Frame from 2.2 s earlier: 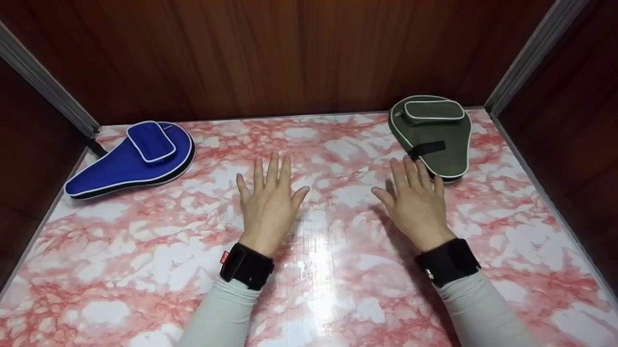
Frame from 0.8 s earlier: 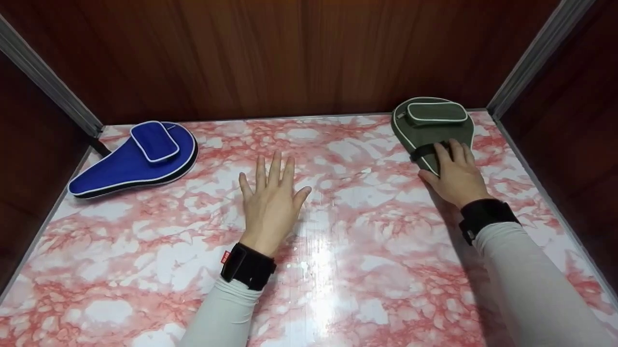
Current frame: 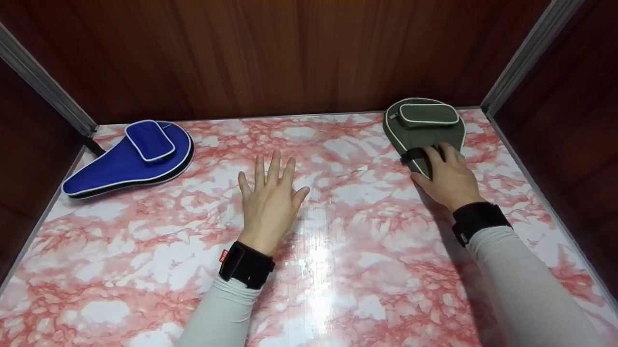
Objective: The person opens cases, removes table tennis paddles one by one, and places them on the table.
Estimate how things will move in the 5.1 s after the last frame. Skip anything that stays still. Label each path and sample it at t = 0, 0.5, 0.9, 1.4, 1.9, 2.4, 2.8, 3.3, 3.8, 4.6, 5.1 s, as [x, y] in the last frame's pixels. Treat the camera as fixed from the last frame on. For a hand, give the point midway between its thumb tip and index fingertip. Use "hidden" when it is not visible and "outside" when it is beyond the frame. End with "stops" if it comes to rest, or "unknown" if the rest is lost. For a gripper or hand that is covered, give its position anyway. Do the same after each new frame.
green paddle case: [425, 135] [414, 143] [400, 152] [381, 166] [360, 182] [345, 193] [343, 195] [344, 194] [345, 200] [342, 209] [342, 217]
right hand: [424, 158] [413, 167] [399, 178] [375, 197] [348, 221] [331, 239] [352, 181] [357, 172] [366, 184] [366, 212] [353, 242]

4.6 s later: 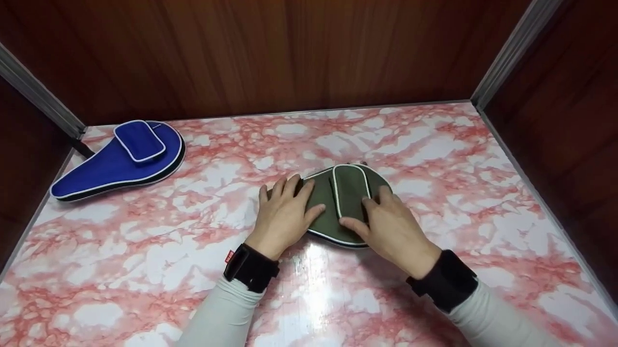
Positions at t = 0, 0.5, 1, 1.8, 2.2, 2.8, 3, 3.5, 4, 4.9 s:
green paddle case: [334, 204] [335, 213] [332, 218] [326, 225] [318, 201] stops
left hand: [323, 189] [321, 189] [322, 191] [322, 191] [336, 202] unknown
right hand: [359, 207] [347, 237] [352, 213] [337, 220] [337, 192] [378, 189] [377, 202] [382, 205] [382, 210] [381, 224]

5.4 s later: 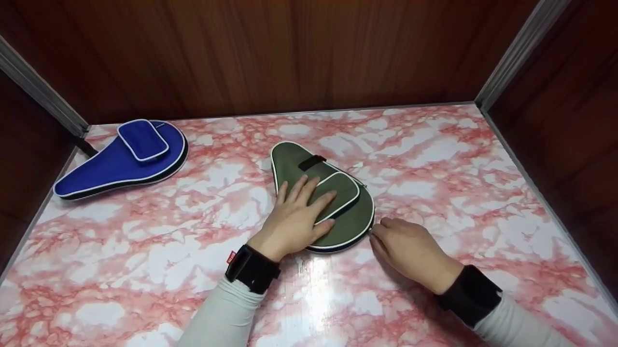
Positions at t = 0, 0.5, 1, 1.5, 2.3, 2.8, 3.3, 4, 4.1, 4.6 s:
green paddle case: [320, 199] [319, 198] [319, 199] [328, 199] [332, 206] stops
left hand: [338, 203] [338, 203] [338, 203] [343, 222] stops
right hand: [378, 235] [367, 240] [366, 245] [391, 230] [402, 201] [403, 204] [403, 212] [401, 224] [401, 226] [397, 234]

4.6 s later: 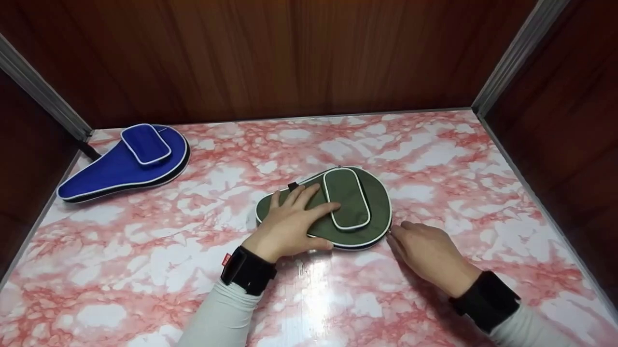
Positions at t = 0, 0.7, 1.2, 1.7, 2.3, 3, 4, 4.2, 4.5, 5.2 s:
right hand: [396, 237] [389, 242] [399, 234] [404, 215] [404, 217] [398, 230] [385, 240] [383, 243] [382, 242] [392, 212]

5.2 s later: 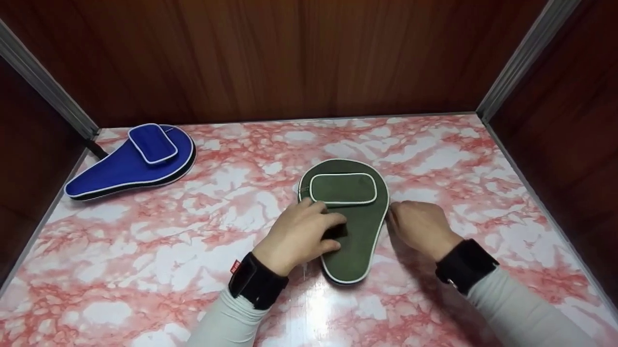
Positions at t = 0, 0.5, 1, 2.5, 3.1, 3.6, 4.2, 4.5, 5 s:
left hand: [347, 231] [362, 231] stops
right hand: [397, 215] [395, 210] [393, 221] [391, 244] [393, 249] [391, 252] [393, 258] stops

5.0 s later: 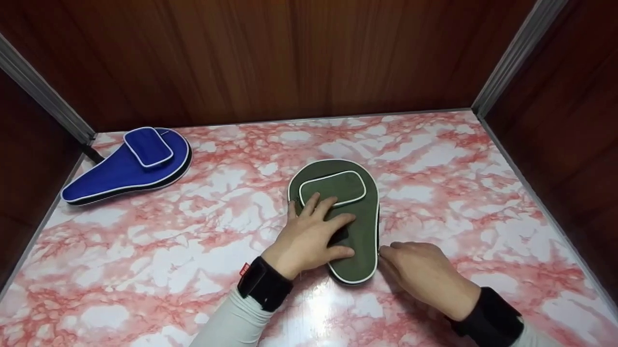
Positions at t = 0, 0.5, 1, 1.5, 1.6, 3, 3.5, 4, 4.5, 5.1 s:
green paddle case: [337, 214] [335, 212] [324, 219] [324, 221] [324, 221] [323, 221] [318, 223] stops
right hand: [388, 259] [393, 255] [395, 247] [395, 247] [396, 248] [397, 274] [398, 279] [402, 248] [405, 221] [405, 228]

